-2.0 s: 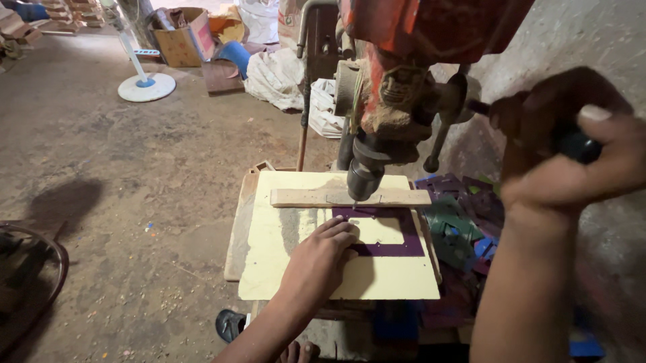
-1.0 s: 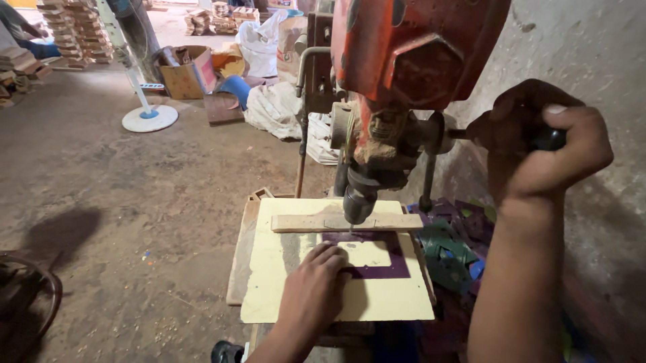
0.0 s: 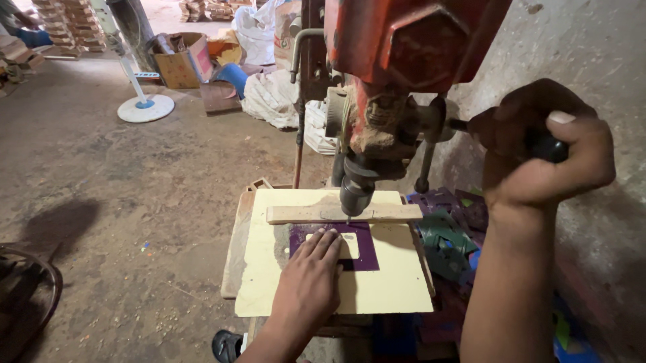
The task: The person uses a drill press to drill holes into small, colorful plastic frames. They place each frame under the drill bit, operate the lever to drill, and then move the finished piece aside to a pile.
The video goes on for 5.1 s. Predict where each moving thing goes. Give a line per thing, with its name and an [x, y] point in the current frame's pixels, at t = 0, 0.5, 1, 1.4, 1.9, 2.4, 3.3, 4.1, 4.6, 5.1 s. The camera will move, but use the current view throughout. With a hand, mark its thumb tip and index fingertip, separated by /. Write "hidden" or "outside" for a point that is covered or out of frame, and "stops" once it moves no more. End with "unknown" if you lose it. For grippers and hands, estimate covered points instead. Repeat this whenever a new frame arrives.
purple rectangular plastic frame: [333, 246] [335, 247] [333, 246] [337, 250] [375, 280] [373, 246] [370, 248] [337, 245] stops
drill press feed lever with black knob: [497, 136] [478, 168] [488, 150] [511, 94] [519, 94] [517, 104] [482, 172] [516, 122] [505, 130] [483, 172]
left hand: [337, 263]/[334, 237] [333, 267]/[335, 236] [332, 272]/[334, 234] [352, 258]/[371, 239] [373, 260]/[376, 246] [334, 247]/[333, 239] [347, 266]/[344, 242] [318, 265]/[310, 244] [351, 262]/[346, 236] [345, 260]/[346, 234]
right hand: [569, 111]/[504, 127] [529, 181]/[497, 183] [535, 146]/[489, 146] [572, 36]/[510, 62] [586, 38]/[513, 62] [591, 59]/[516, 70] [531, 190]/[498, 189] [586, 94]/[518, 103] [575, 113]/[510, 115] [525, 188]/[494, 185]

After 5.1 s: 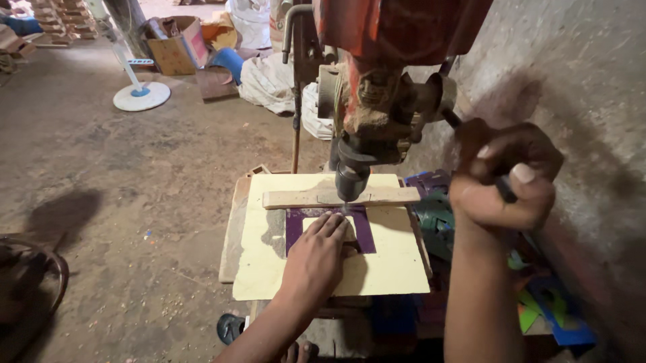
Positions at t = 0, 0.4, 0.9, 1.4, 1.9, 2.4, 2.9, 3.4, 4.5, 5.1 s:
purple rectangular plastic frame: [330, 230] [330, 231] [361, 255] [427, 249] hidden hidden hidden hidden hidden hidden
blue rectangular plastic frame: [394, 315] [394, 315] [394, 315] [394, 315] [394, 315] [388, 315] outside [347, 247] [355, 230] [358, 229]
drill press feed lever with black knob: [476, 151] [473, 156] [464, 64] [464, 64] [464, 64] [464, 64] [464, 64] [464, 64] [490, 108] [479, 134]
left hand: [341, 244]/[342, 218] [347, 248]/[341, 221] [363, 287]/[366, 270] [379, 312]/[385, 264] [378, 303]/[378, 256] [375, 306]/[375, 262] [358, 292]/[365, 259] [341, 268]/[348, 252] [341, 252]/[343, 231] [340, 252]/[344, 232]
right hand: [521, 167]/[490, 165] [516, 184]/[494, 164] [419, 308]/[403, 315] [451, 294]/[455, 308] [425, 297]/[430, 290] [395, 331]/[408, 315] outside/[437, 348] [424, 207]/[429, 198] [578, 85]/[497, 91] [558, 133]/[486, 127]

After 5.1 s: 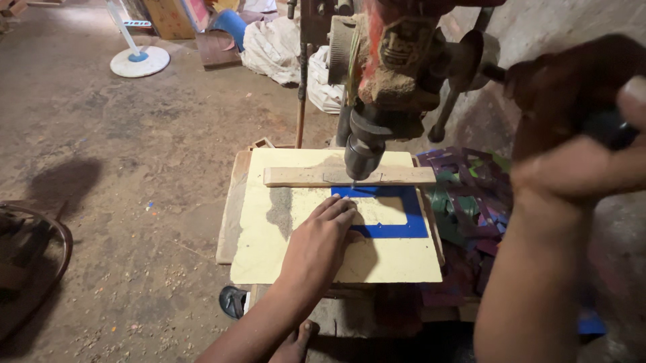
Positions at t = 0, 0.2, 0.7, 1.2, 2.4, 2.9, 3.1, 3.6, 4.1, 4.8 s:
blue rectangular plastic frame: [378, 211] [378, 212] [380, 215] [355, 215] [353, 208] [345, 212] [344, 213] [356, 218] [378, 241] [391, 216]
drill press feed lever with black knob: [545, 99] [526, 116] [530, 115] [580, 60] [563, 77] [525, 117] [516, 128] [591, 1] outside [593, 12]
left hand: [349, 232]/[353, 211] [352, 232]/[353, 210] [351, 232]/[351, 209] [331, 229]/[325, 198] [344, 228]/[341, 196] [343, 230]/[341, 198] [343, 231]/[342, 199] [345, 229]/[352, 199] [384, 227]/[391, 214] [344, 209]/[335, 204]
right hand: [641, 102]/[537, 94] [630, 139]/[533, 116] [626, 134]/[534, 114] outside/[559, 56] [644, 69]/[562, 85] [577, 140]/[529, 135] [556, 163]/[516, 154] outside outside outside

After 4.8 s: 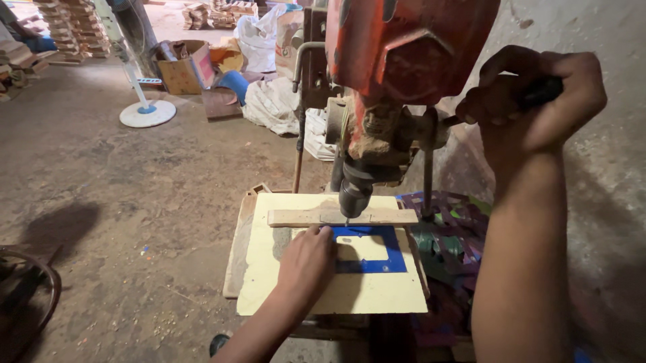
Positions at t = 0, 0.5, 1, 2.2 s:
blue rectangular plastic frame: [363, 248] [364, 246] [366, 248] [338, 246]
drill press feed lever with black knob: [493, 107] [485, 134] [476, 158] [490, 129]
left hand: [335, 249]/[327, 245] [343, 267]/[338, 240] [345, 264]/[337, 238] [351, 267]/[331, 230]
right hand: [557, 57]/[492, 86] [540, 113]/[483, 128] [526, 160]/[484, 161] [547, 102]/[487, 113]

